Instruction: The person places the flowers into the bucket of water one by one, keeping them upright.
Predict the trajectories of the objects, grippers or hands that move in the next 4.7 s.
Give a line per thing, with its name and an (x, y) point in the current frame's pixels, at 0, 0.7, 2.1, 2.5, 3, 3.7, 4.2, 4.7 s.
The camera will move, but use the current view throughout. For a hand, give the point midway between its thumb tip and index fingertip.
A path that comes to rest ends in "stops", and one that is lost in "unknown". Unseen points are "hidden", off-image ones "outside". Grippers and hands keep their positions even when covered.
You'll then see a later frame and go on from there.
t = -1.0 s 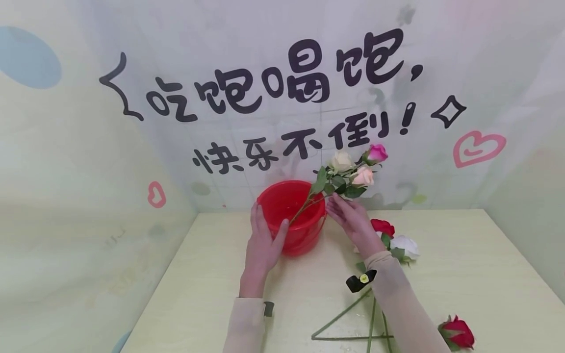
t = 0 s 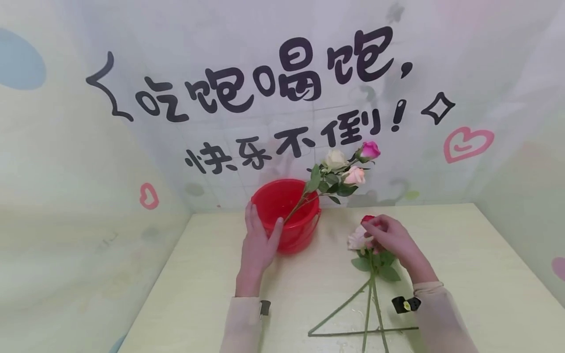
pale pink rose: (370, 268) (370, 268) (370, 267) (371, 267) (373, 256) (382, 243) (394, 232) (401, 225)
right hand: (355, 226) (364, 259) (364, 277) (366, 276) (366, 261) (374, 239) (389, 225) (393, 221)

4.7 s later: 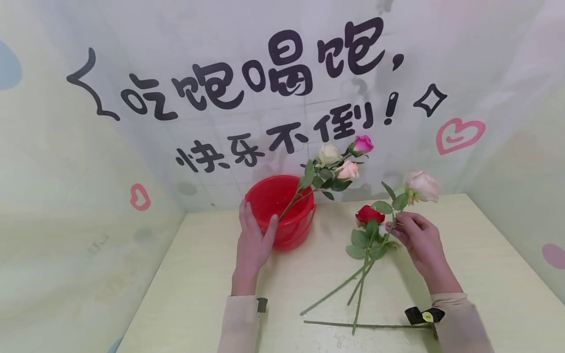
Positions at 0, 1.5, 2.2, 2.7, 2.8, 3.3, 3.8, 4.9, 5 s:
pale pink rose: (395, 220) (378, 169) (341, 168) (325, 171) (323, 172) (319, 179) stops
right hand: (387, 215) (374, 166) (333, 168) (316, 173) (314, 174) (311, 183) (314, 187) (351, 204) (358, 208)

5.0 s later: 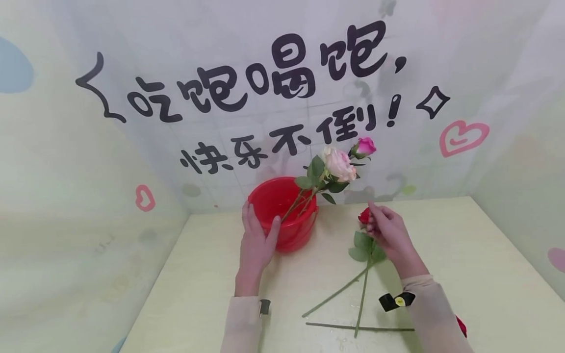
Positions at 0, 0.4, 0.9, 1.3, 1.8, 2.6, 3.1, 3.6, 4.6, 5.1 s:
red rose: (370, 253) (370, 253) (370, 253) (371, 247) (366, 245) (369, 245) (368, 244) (368, 242) (371, 229) (377, 212)
right hand: (360, 209) (364, 231) (364, 250) (360, 255) (358, 259) (357, 260) (358, 255) (359, 251) (358, 235) (366, 224)

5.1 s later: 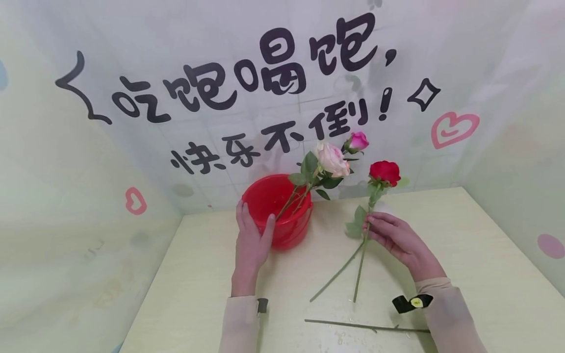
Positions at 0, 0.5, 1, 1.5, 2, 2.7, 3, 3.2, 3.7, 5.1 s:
red rose: (369, 215) (382, 206) (378, 165) (354, 168) (339, 171) (327, 179) (325, 181) (326, 182) (328, 191) (326, 193)
right hand: (360, 219) (373, 206) (365, 168) (342, 168) (324, 174) (307, 187) (305, 190) (305, 190) (306, 195) (303, 197)

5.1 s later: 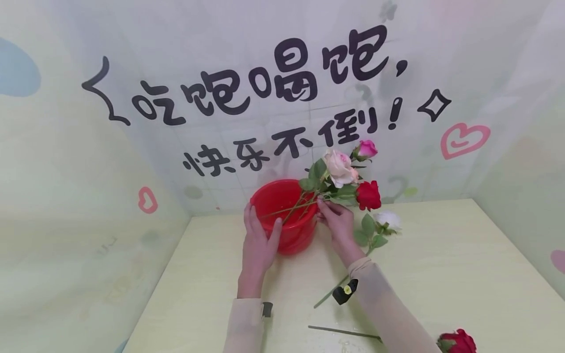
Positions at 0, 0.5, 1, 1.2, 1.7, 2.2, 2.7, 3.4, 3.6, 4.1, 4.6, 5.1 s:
red rose: (334, 199) (333, 198) (333, 197) (334, 196) (324, 194) (325, 196) stops
white rose: (373, 247) (373, 247) (373, 247) (373, 247) (373, 247) (373, 247) (373, 247) (373, 247) (373, 247) (371, 246) (368, 245) (382, 227)
right hand: (311, 202) (314, 200) (313, 198) (314, 198) (302, 200) (306, 199) (307, 206) (366, 232) (373, 241) (360, 248) (355, 248) (373, 225)

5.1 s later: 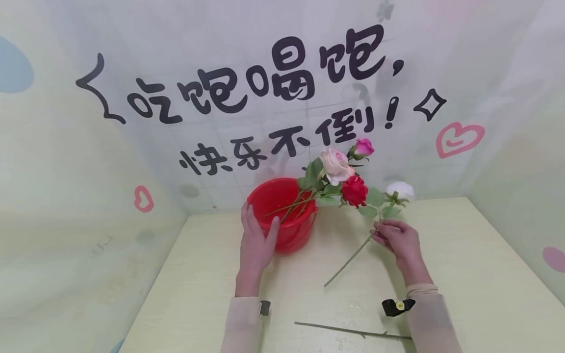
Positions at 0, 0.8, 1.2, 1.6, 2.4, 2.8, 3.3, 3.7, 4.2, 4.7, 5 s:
white rose: (379, 226) (404, 159) (387, 149) (355, 159) (321, 179) (322, 183) (325, 190) stops
right hand: (370, 223) (394, 158) (372, 150) (339, 162) (304, 187) (306, 190) (312, 198) (313, 201) (309, 206) (319, 222) (326, 245)

